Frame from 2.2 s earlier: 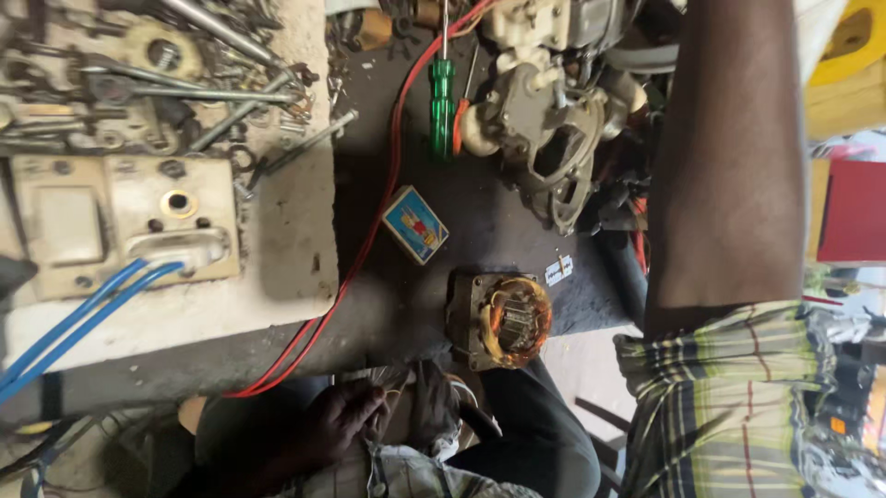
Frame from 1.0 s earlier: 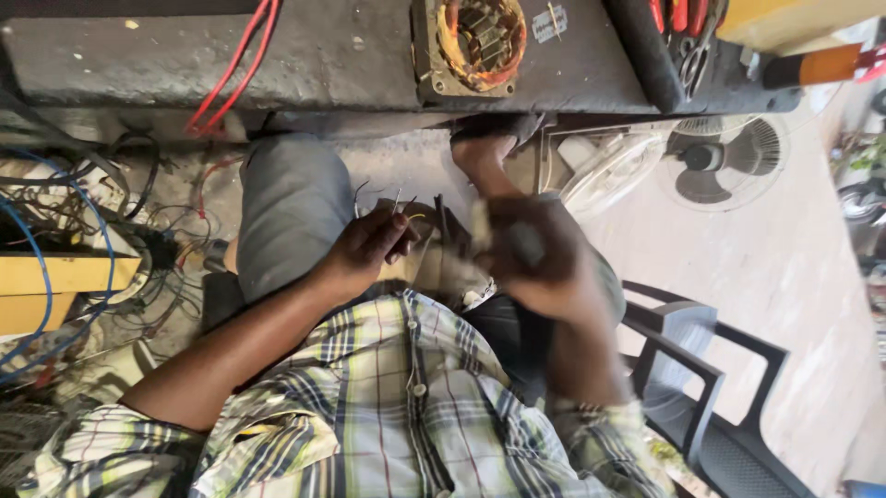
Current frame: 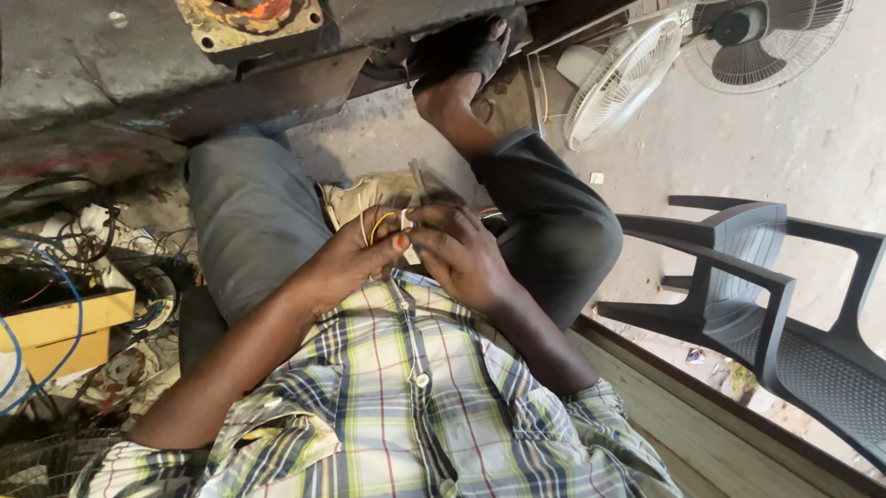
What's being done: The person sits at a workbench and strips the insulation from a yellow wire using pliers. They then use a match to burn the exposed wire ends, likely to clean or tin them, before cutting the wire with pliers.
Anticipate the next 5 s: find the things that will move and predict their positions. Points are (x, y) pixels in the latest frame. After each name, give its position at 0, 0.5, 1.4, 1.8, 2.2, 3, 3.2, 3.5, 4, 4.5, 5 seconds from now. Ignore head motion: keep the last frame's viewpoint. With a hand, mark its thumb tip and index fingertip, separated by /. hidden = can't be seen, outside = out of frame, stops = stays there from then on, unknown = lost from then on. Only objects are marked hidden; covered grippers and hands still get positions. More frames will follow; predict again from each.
blue and yellow matchbox: (408, 225) (404, 224) (417, 209) (423, 209) (413, 202) (409, 225) (409, 226) (404, 222) (395, 220) (406, 240) (414, 256)
bunch of thin yellow and white wires: (377, 225) (361, 219) (347, 212) (362, 215) (362, 208) (364, 215) (364, 216) (352, 219) (338, 209) (341, 226) (359, 231)
wooden matchstick: hidden hidden hidden hidden hidden hidden hidden hidden (410, 236) (423, 209) hidden
left hand: (403, 236)/(404, 233) (401, 238)/(394, 206) (383, 214)/(380, 200) (396, 224)/(408, 225) (391, 212)/(402, 221) (382, 217)/(403, 222) (388, 217)/(405, 223) (378, 215)/(398, 217) (355, 202)/(373, 217) (372, 248)/(392, 217) (388, 265)/(404, 237)
right hand: (391, 237)/(369, 205) (406, 260)/(405, 233) (416, 238)/(425, 220) (430, 234)/(429, 220) (414, 241)/(407, 222) (412, 251)/(415, 242) (412, 249)/(414, 238) (414, 242)/(415, 230) (431, 251)/(417, 242) (414, 264)/(420, 221) (401, 270)/(395, 239)

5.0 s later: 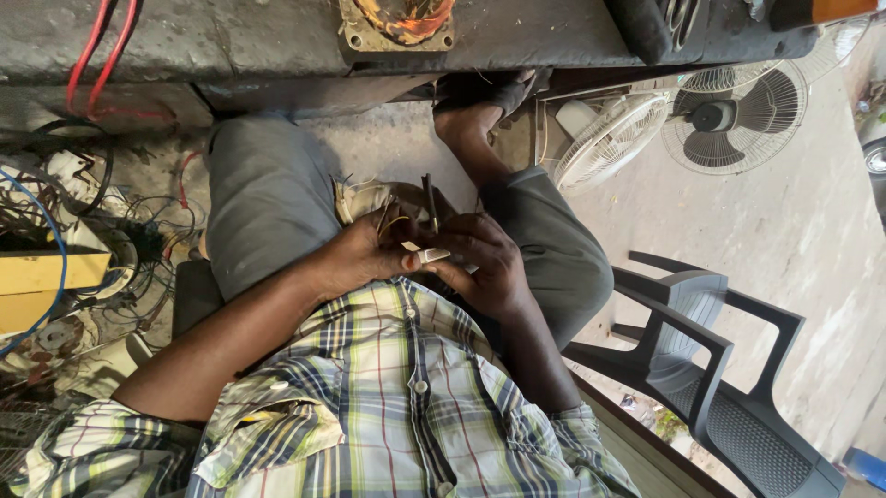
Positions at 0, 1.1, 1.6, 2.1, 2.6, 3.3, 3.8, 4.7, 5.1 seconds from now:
blue and yellow matchbox: (431, 256) (466, 236) (495, 231) (516, 221) (524, 227) outside (575, 1) (575, 1) hidden
bunch of thin yellow and white wires: (390, 223) (397, 207) (417, 201) (431, 192) (439, 196) outside (497, 117) (481, 209) (469, 218)
wooden matchstick: hidden (505, 285) (543, 224) (554, 246) (564, 224) (574, 202) (579, 208) (484, 247) (488, 247)
left hand: (416, 260)/(430, 236) (437, 262)/(432, 218) (460, 252)/(451, 212) (472, 246)/(470, 202) (478, 251)/(476, 207) outside (498, 124)/(485, 98) (471, 215)/(468, 226) (460, 226)/(463, 225)
right hand: (427, 267)/(430, 236) (505, 304)/(518, 302) (554, 232)/(558, 234) (559, 264)/(586, 267) (529, 282)/(544, 305) (562, 220)/(574, 215) (591, 225)/(596, 213) (499, 240)/(491, 234) (503, 239)/(494, 237)

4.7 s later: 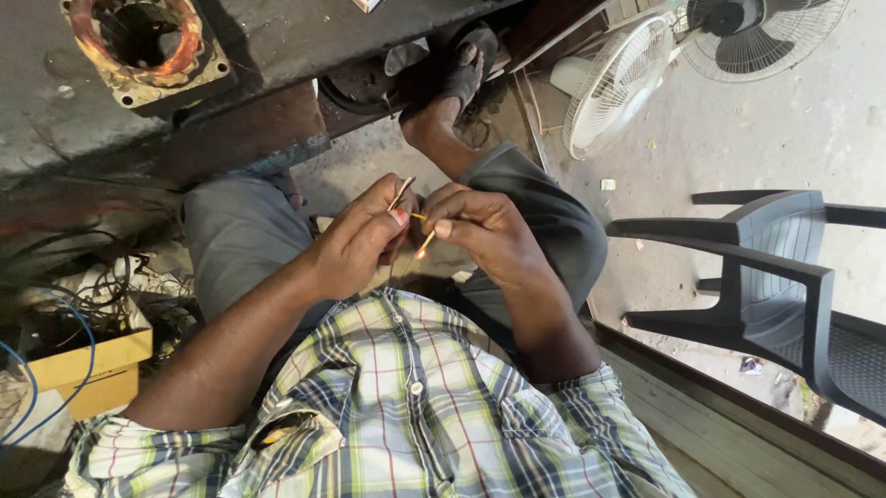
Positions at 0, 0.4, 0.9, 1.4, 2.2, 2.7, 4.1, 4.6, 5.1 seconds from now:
bunch of thin yellow and white wires: (408, 208) (406, 219) (397, 221) (394, 225) (393, 224) (393, 225) (388, 217) stops
wooden matchstick: (426, 242) (431, 241) (449, 233) (441, 218) (434, 225) (433, 225) (459, 197) (423, 204) (417, 203)
left hand: (398, 216)/(400, 227) (401, 230)/(408, 228) (390, 231)/(392, 233) (384, 232)/(393, 233) (388, 231)/(392, 236) (387, 232)/(392, 236) (381, 228)/(377, 224) (382, 229)/(375, 233) (382, 229)/(378, 232)
right hand: (439, 231)/(429, 228) (444, 229)/(436, 229) (462, 222)/(460, 218) (458, 218)/(458, 209) (453, 221)/(449, 213) (450, 224)/(446, 215) (472, 208)/(473, 201) (433, 217)/(448, 199) (426, 215)/(443, 190)

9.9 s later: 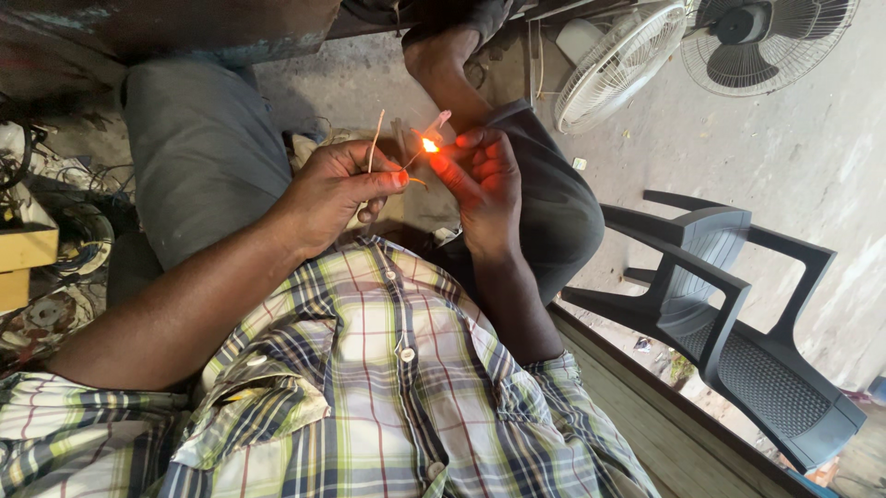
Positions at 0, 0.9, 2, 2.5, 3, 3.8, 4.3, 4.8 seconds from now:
bunch of thin yellow and white wires: (397, 167) (395, 164) (393, 169) (390, 168) (379, 155) (379, 156) (382, 162) (382, 168)
red-handled cutting pliers: hidden hidden hidden hidden hidden (471, 205) (443, 195) (438, 192)
left hand: (400, 181)/(392, 182) (398, 179)/(393, 182) (396, 183)/(395, 179) (390, 179)/(386, 177) (384, 164)/(381, 167) (382, 160)/(381, 158) (387, 167)/(390, 158) (388, 174)/(385, 171)

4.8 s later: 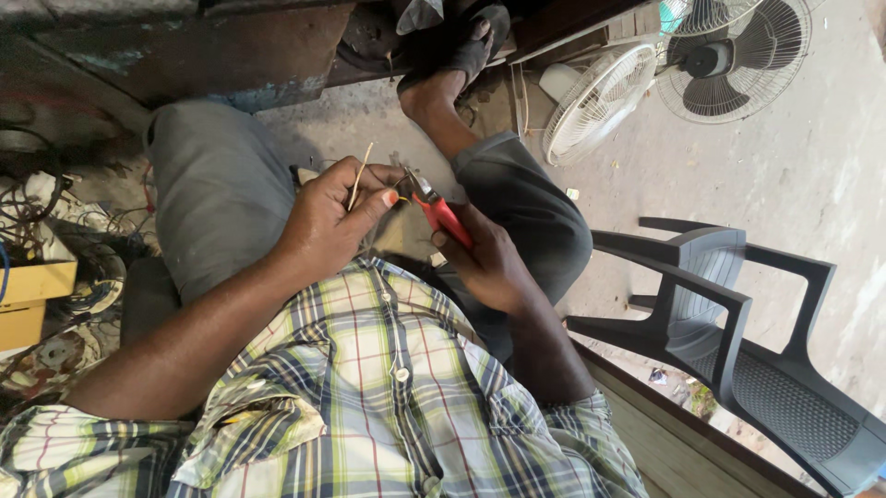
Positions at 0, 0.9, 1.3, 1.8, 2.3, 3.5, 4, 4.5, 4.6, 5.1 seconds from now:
bunch of thin yellow and white wires: (383, 191) (384, 193) (383, 191) (359, 203) (339, 193) (339, 184) (323, 199) (350, 245) (349, 245) (323, 195)
red-handled cutting pliers: (436, 212) (434, 210) (437, 206) (548, 167) (459, 188) outside outside hidden hidden hidden
left hand: (389, 196)/(386, 193) (393, 198)/(392, 194) (394, 196)/(395, 194) (359, 201)/(362, 205) (345, 191)/(349, 192) (348, 188)/(352, 187) (357, 217)/(357, 214) (380, 254)/(371, 251) (378, 256)/(369, 251) (354, 208)/(342, 188)
right hand: (439, 238)/(439, 209) (429, 227)/(431, 218) (443, 216)/(439, 208) (552, 181)/(539, 158) (463, 205)/(457, 191) (586, 20)/outside (420, 90)/(413, 46) (376, 228)/(378, 211) (375, 229)/(379, 214) (403, 2)/outside

